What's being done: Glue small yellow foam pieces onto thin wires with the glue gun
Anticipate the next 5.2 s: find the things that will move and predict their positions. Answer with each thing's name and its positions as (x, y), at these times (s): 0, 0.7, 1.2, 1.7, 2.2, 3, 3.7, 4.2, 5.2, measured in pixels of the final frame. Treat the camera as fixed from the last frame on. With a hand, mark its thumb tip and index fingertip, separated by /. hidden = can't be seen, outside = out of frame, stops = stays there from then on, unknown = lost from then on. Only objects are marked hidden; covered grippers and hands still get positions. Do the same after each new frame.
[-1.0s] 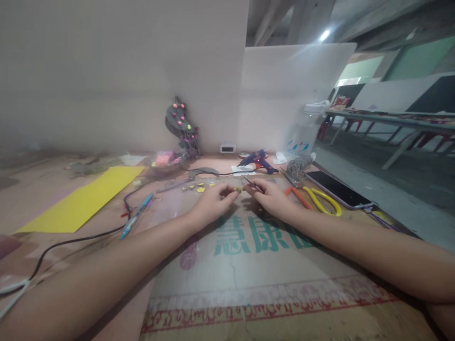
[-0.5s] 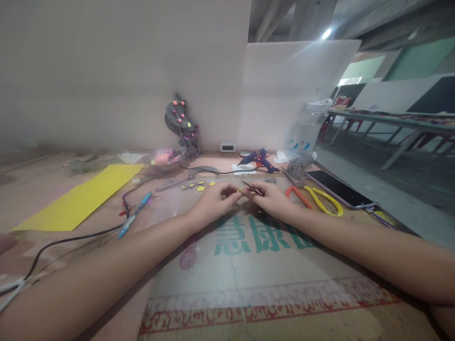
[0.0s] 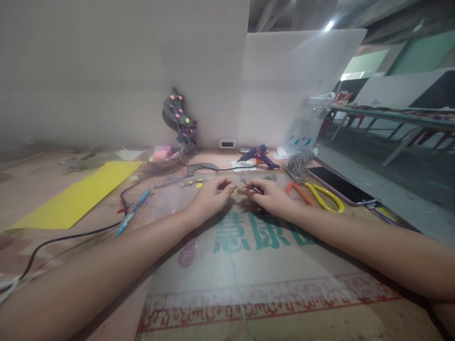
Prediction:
left hand: (234, 185)/(235, 191) (240, 191)/(240, 194) (240, 191)/(239, 195) (239, 190)/(238, 196) (241, 191)/(238, 196) (240, 194)/(239, 198) (239, 194)/(238, 198) (241, 192)/(239, 197) (236, 191)/(237, 195)
right hand: (243, 190)/(246, 196) (243, 190)/(246, 195) (243, 190)/(245, 196) (243, 191)/(246, 197) (244, 189)/(246, 196) (245, 188)/(248, 196) (244, 188)/(246, 194) (245, 189)/(245, 194) (246, 185)/(245, 186)

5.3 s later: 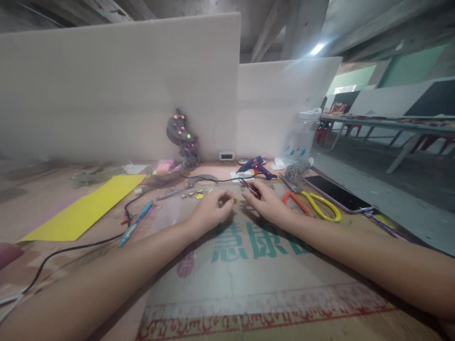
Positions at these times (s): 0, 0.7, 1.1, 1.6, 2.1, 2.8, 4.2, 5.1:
pink thread snips: (251, 189) (246, 196) (247, 200) (246, 205) stops
small yellow foam piece: (235, 201) (237, 202) (237, 201) (235, 201) (235, 200) (245, 211) (235, 200) (238, 215)
loose bundle of grey twine: (270, 188) (270, 188) (270, 188) (270, 188) hidden hidden (278, 192) (259, 217)
left hand: (233, 201)/(233, 205) (235, 202)/(234, 207) (235, 202)/(235, 206) (234, 200)/(233, 204) (234, 200)/(233, 204) (240, 211)/(240, 215) (233, 201)/(233, 205) (245, 211)/(251, 199)
right hand: (243, 193)/(241, 187) (243, 195)/(240, 197) (244, 193)/(242, 196) (267, 191)/(257, 185) (255, 196)/(255, 198) (251, 194)/(248, 197) (277, 162)/(273, 161) (249, 197)/(243, 198)

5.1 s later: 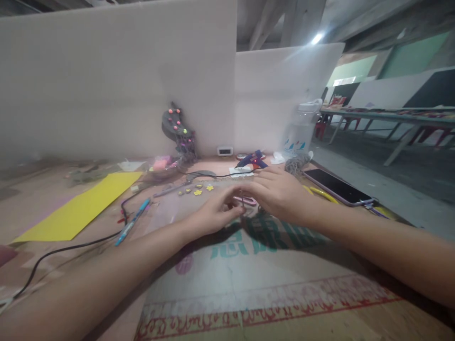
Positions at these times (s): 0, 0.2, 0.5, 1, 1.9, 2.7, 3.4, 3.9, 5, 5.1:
loose bundle of grey twine: (259, 212) (266, 207) (274, 195) (282, 188) (277, 187) (264, 188) (265, 189) (265, 189) hidden hidden
left hand: (245, 206)/(250, 194) (241, 197)/(241, 205) (236, 195)/(235, 203) (234, 196)/(235, 202) (233, 196)/(232, 200) (253, 194)/(254, 208) (244, 217)/(241, 214) (241, 211)/(239, 213) (242, 211)/(248, 213) (242, 208)/(247, 205)
right hand: (248, 192)/(243, 193) (251, 185)/(250, 188) (264, 167)/(261, 170) (281, 157)/(273, 156) (265, 166)/(263, 167) (263, 177)/(259, 180) (262, 179)/(259, 181) (261, 180)/(258, 181) (250, 195)/(248, 197) (249, 196)/(248, 198)

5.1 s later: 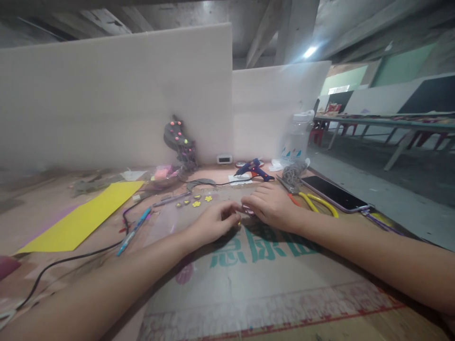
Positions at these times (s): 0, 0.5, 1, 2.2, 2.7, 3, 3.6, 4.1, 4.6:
small yellow foam piece: (240, 224) (242, 231) (242, 229) (238, 216) (238, 210) (235, 205) stops
short grey wire strand: hidden hidden (249, 220) hidden (240, 207) (240, 198) (239, 204) (240, 203) (238, 200)
left hand: (241, 216)/(245, 213) (246, 225)/(248, 226) (252, 225)/(247, 228) (241, 213)/(242, 217) (237, 208)/(241, 206) (234, 206)/(236, 198) (236, 208)/(237, 208) stops
right hand: (247, 204)/(246, 206) (247, 205)/(245, 206) (249, 204)/(245, 204) (239, 212)/(228, 200) (242, 201)/(244, 206) (245, 198)/(248, 201) (239, 206)/(242, 209) (244, 201)/(241, 203) (242, 202)/(242, 205)

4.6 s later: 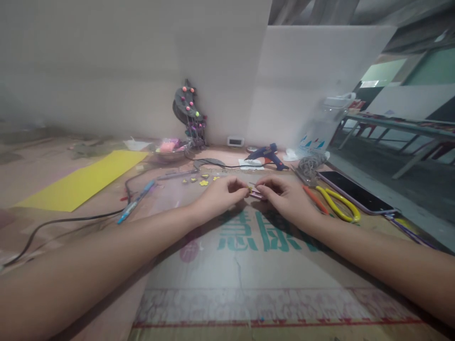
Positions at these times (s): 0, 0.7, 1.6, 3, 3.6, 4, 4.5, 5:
small yellow foam piece: (250, 190) (255, 197) (256, 197) (253, 191) stops
left hand: (249, 190)/(247, 193) (252, 198)/(253, 201) (253, 197)/(254, 202) (253, 193)/(252, 198) (252, 191)/(251, 195) stops

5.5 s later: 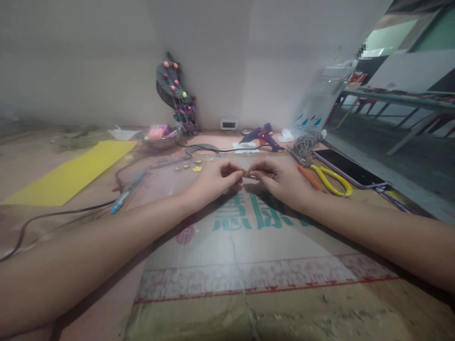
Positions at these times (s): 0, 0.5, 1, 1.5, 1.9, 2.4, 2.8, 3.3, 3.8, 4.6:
small yellow foam piece: (245, 173) (246, 174) (246, 174) (242, 173) (241, 169) (237, 165) stops
dark blue glue gun: (262, 135) (262, 135) (262, 135) (262, 135) (262, 135) (262, 135) (262, 135) (262, 135) (269, 136) (290, 139)
left hand: (245, 173)/(244, 176) (246, 176)/(245, 178) (245, 176)/(244, 181) (241, 175)/(240, 179) (242, 169)/(240, 175) (238, 164)/(234, 169) stops
right hand: (252, 172)/(250, 174) (250, 172)/(246, 172) (248, 174)/(246, 177) (248, 174)/(244, 173) (253, 168)/(250, 174) (244, 187)/(238, 189) (254, 178)/(243, 173) (287, 139)/(283, 139) unknown

